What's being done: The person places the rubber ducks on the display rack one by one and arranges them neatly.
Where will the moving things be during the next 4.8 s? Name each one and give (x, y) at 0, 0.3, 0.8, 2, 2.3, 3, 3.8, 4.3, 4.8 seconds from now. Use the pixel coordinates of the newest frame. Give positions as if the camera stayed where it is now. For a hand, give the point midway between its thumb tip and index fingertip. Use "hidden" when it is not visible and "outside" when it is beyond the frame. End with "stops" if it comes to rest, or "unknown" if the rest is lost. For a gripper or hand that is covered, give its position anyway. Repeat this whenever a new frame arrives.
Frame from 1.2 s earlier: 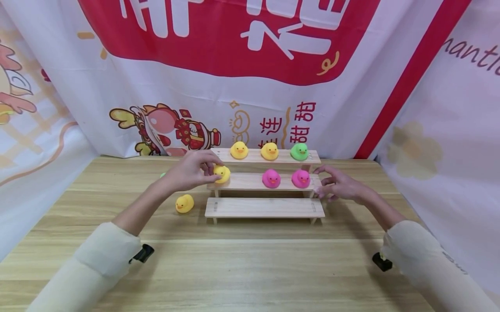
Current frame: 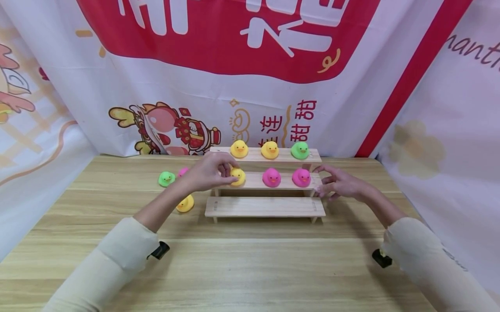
left hand: (234, 176) (236, 176) (239, 177) (235, 175) (225, 174) (199, 178) (184, 197) (184, 202) (183, 203)

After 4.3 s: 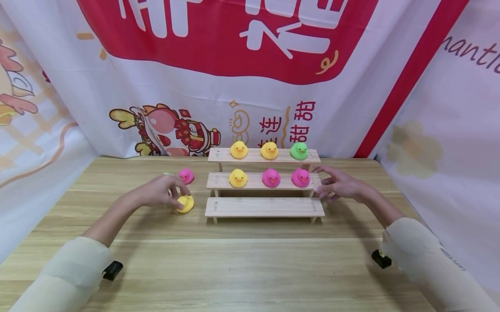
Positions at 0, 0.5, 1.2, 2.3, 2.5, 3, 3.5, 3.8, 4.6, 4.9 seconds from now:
yellow rubber duck: (185, 204) (185, 204) (189, 195) (206, 197) (210, 198) (220, 202) (231, 205) (237, 205) (253, 206) (261, 206)
left hand: (184, 202) (183, 204) (186, 194) (203, 196) (207, 198) (217, 201) (229, 204) (234, 205) (250, 206) (258, 206)

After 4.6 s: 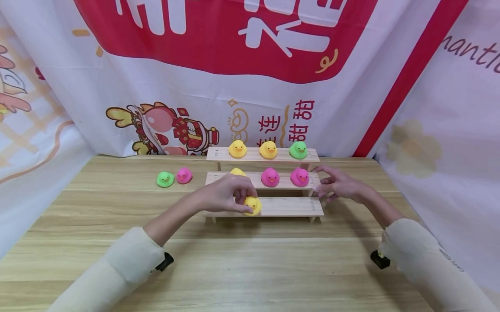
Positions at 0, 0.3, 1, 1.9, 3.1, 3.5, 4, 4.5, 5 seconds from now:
yellow rubber duck: (252, 206) (260, 206) (278, 206) (297, 203) stops
left hand: (249, 206) (257, 206) (277, 207) (300, 204) (305, 204) (305, 205) (303, 203) (289, 202) (263, 203)

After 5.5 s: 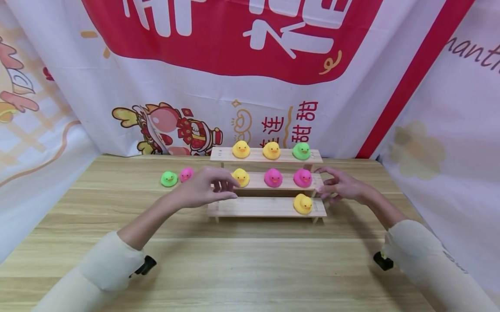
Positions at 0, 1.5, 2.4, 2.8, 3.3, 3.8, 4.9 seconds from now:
green rubber duck: (169, 179) (169, 179) (169, 181) (169, 178) (176, 179) (184, 184) (204, 202)
left hand: (235, 193) (174, 174) (170, 178) (170, 176) (174, 178) (180, 182) (202, 199)

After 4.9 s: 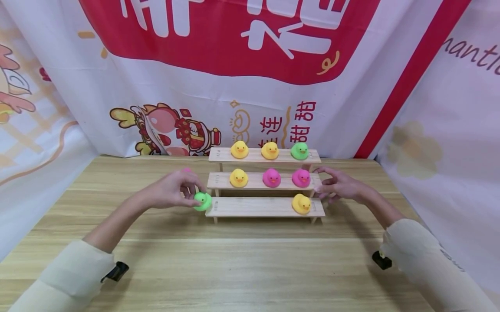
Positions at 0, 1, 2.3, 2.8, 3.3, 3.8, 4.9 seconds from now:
green rubber duck: (202, 202) (221, 204) (251, 208) (263, 208) (269, 206) stops
left hand: (200, 200) (217, 203) (247, 207) (260, 207) (269, 206) stops

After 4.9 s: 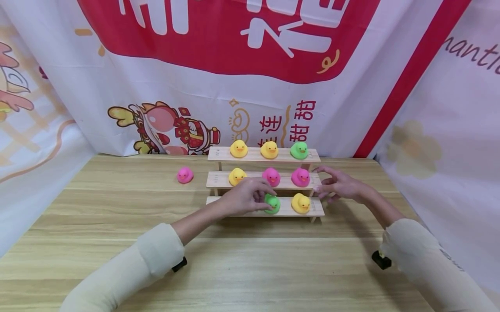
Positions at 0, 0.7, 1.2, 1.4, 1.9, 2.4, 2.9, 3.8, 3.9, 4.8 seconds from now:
left hand: (270, 203) (246, 204) (228, 199) (222, 197) (207, 190) (191, 177) (183, 173) (181, 173) (181, 173) (184, 178)

